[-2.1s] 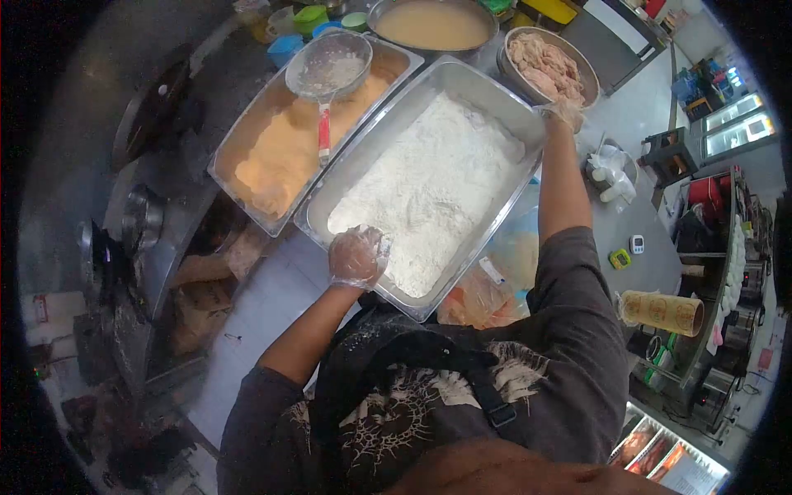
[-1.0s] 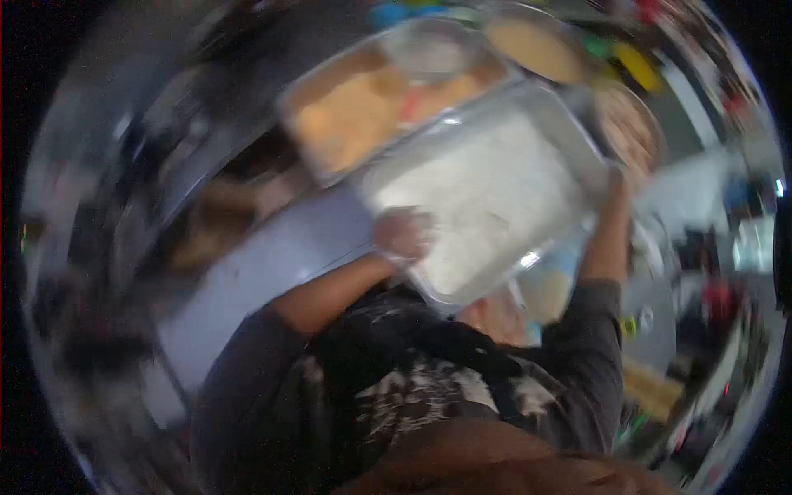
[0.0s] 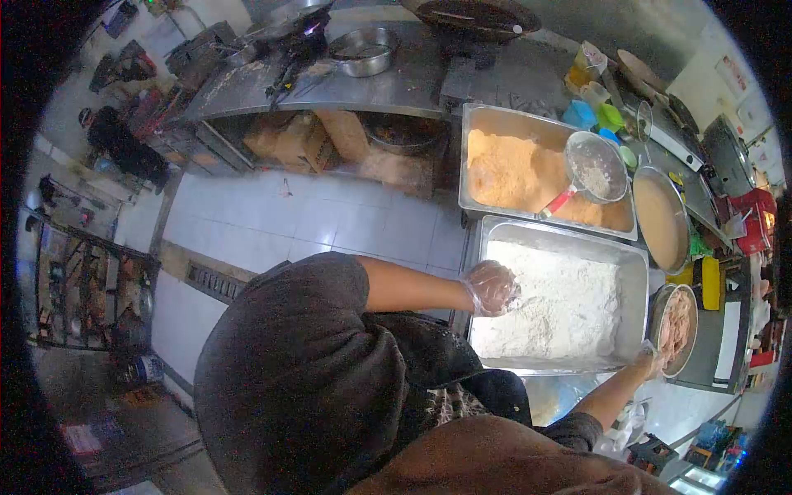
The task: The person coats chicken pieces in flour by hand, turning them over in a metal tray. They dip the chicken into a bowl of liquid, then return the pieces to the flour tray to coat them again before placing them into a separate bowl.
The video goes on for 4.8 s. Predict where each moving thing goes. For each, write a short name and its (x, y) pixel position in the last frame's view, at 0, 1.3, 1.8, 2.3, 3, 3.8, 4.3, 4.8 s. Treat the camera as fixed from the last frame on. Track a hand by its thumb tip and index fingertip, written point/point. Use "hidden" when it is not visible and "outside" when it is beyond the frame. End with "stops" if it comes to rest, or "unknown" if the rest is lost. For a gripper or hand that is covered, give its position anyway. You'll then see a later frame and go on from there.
round metal sieve: (676, 330) (676, 330) (678, 326) (675, 320) (601, 266) (671, 334) (664, 330) (664, 330)
pile of raw chicken pieces: (674, 325) (674, 325) (674, 325) (669, 317) (533, 298) (519, 306) stops
left hand: (508, 303)/(505, 297) (507, 303)/(504, 296) (503, 300)/(502, 296) (515, 305)/(515, 294) (554, 254)/(555, 255) (564, 272)/(568, 264) (604, 290)/(606, 285) (559, 292)/(555, 293)
right hand: (649, 345)/(658, 349) (650, 343)/(660, 348) (646, 346)/(654, 349) (675, 361)/(675, 363) (609, 312)/(609, 313) (658, 363)/(657, 367) (610, 330)/(612, 330) (576, 311)/(575, 315)

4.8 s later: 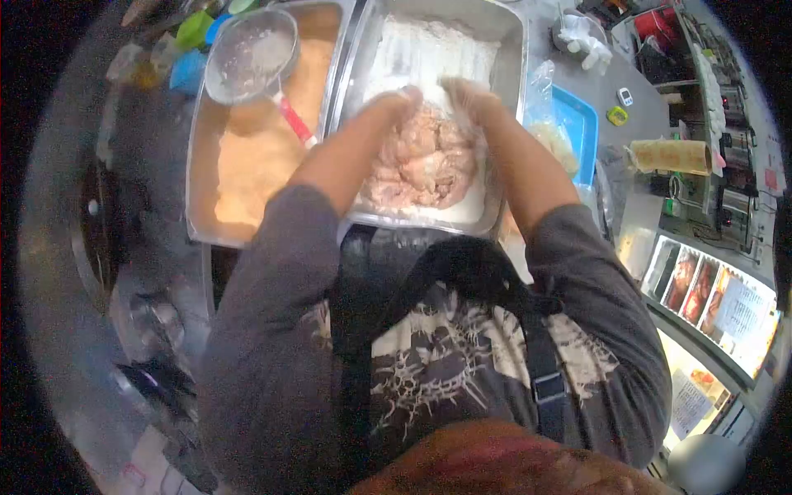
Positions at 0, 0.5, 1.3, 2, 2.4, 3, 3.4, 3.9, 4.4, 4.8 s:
pile of raw chicken pieces: (422, 162) (420, 171) (422, 136) (417, 111) (427, 79) (423, 89) (416, 144) (414, 135) (416, 115) (419, 111)
left hand: (408, 104)/(409, 107) (386, 143)/(375, 138) (375, 92)/(406, 91) (393, 117)/(421, 121) (392, 97)/(391, 98) (422, 35)/(414, 29) (404, 109)/(394, 102) (381, 113)/(376, 114) (406, 189)/(410, 188) (406, 104)/(385, 86)
right hand: (439, 94)/(441, 90) (453, 123)/(463, 118) (501, 99)/(454, 105) (456, 121)/(429, 124) (454, 53)/(454, 55) (447, 58)/(450, 61) (467, 119)/(458, 135) (466, 107)/(464, 119) (434, 162)/(422, 167) (444, 122)/(444, 115)

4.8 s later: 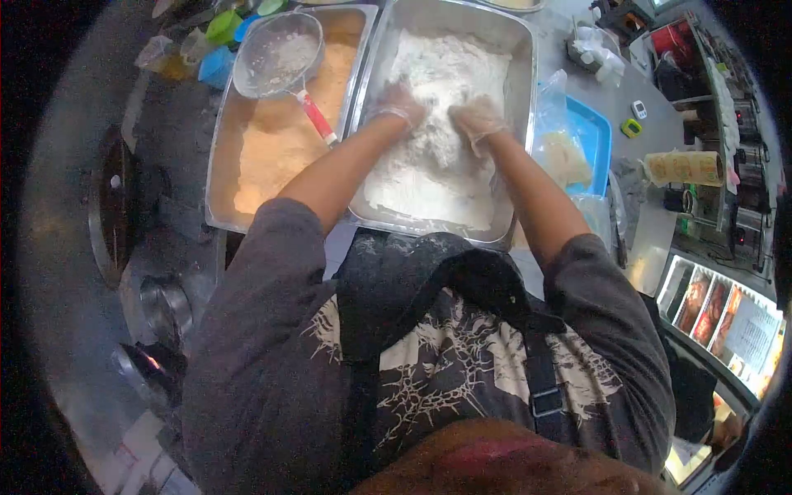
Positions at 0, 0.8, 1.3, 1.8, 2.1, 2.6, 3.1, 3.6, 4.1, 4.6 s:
pile of raw chicken pieces: (437, 118) (440, 125) (438, 149) (442, 142) (440, 120) (437, 132) (441, 129) (446, 83) (441, 105) (442, 103)
left hand: (424, 109)/(405, 91) (429, 75)/(422, 75) (423, 102)/(416, 101) (423, 94)/(445, 99) (411, 146)/(400, 147) (417, 125)/(443, 137) (425, 169)/(421, 168) (429, 107)/(414, 93) (415, 159)/(409, 155) (434, 71)/(425, 66)
right hand: (460, 127)/(459, 121) (471, 108)/(476, 104) (455, 117)/(468, 115) (496, 105)/(476, 107) (476, 151)/(468, 159) (478, 133)/(452, 138) (449, 196)/(450, 191) (456, 130)/(456, 124) (463, 170)/(471, 164) (451, 109)/(453, 109)

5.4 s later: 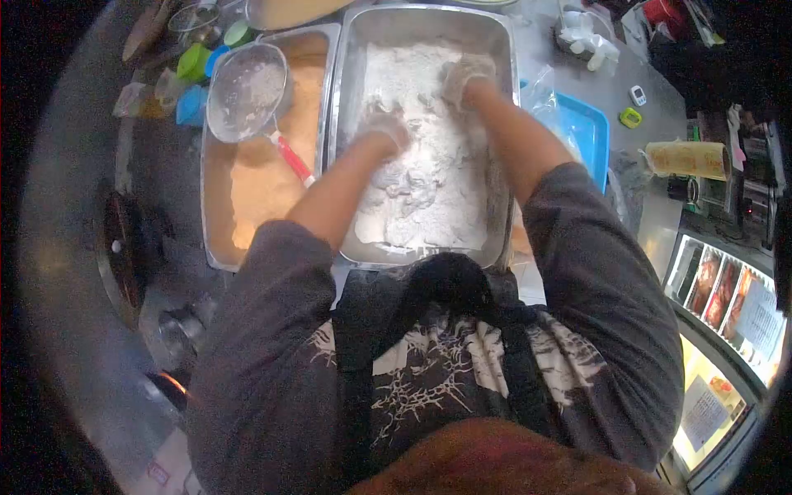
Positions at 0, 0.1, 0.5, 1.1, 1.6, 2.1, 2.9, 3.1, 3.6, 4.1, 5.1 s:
pile of raw chicken pieces: (418, 167) (419, 167) (422, 185) (425, 144) (422, 164) (420, 147) (426, 147) (427, 161) (427, 151) (421, 181) (425, 181)
left hand: (398, 133)/(394, 117) (398, 153)/(389, 135) (400, 160)/(412, 172) (408, 193)/(402, 184) (386, 125)/(418, 142) (398, 213)/(389, 207) (412, 118)/(402, 110) (416, 155)/(400, 135) (405, 97)/(398, 83) (392, 146)/(388, 130) (411, 167)/(419, 177)
right hand: (446, 89)/(456, 81) (435, 106)/(447, 102) (441, 162)/(446, 161) (458, 217)/(460, 204) (470, 149)/(446, 159) (458, 240)/(463, 235) (439, 143)/(442, 135) (444, 169)/(450, 161) (452, 121)/(461, 115) (437, 140)/(450, 138) (434, 184)/(427, 190)

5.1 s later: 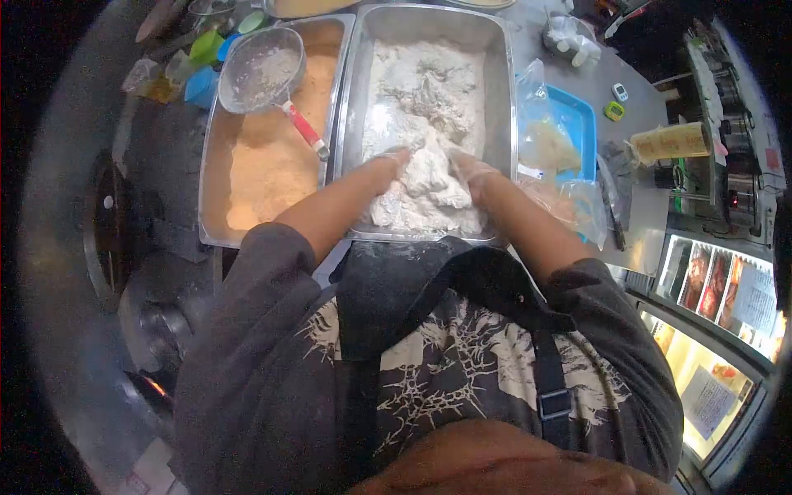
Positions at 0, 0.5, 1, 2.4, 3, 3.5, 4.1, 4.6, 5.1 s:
pile of raw chicken pieces: (428, 158) (427, 130) (433, 130) (432, 121) (427, 169) (429, 157) (433, 139) (425, 147) (435, 127)
left hand: (414, 148)/(421, 159) (408, 182)/(403, 183) (416, 132)/(415, 133) (422, 82)/(419, 75) (415, 150)/(419, 131) (409, 164)/(399, 152) (412, 128)/(407, 135) (414, 199)/(421, 180) (414, 126)/(409, 99)
right hand: (439, 155)/(431, 164) (445, 185)/(449, 180) (449, 154)/(449, 146) (454, 91)/(463, 88) (458, 155)/(463, 146) (450, 186)/(457, 177) (463, 143)/(466, 124) (437, 201)/(438, 197) (451, 128)/(457, 126)

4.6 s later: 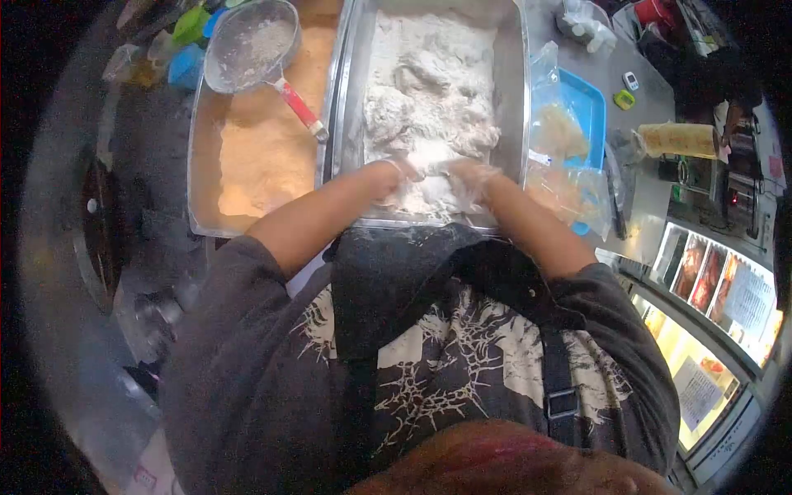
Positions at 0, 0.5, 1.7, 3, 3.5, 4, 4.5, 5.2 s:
pile of raw chicken pieces: (429, 126) (442, 106) (443, 102) (434, 127) (439, 142) (433, 136) (429, 150) (435, 142)
left hand: (416, 180)/(423, 159) (419, 105)/(414, 76) (424, 111)/(423, 107) (432, 103)/(428, 75) (418, 143)/(423, 134) (430, 81)/(437, 65) (418, 117)/(410, 101) (426, 155)/(421, 124)
right hand: (442, 184)/(442, 179) (459, 109)/(464, 106) (458, 102)/(461, 113) (448, 116)/(458, 109) (462, 151)/(465, 148) (449, 103)/(452, 100) (448, 134)/(448, 125) (436, 164)/(436, 165)

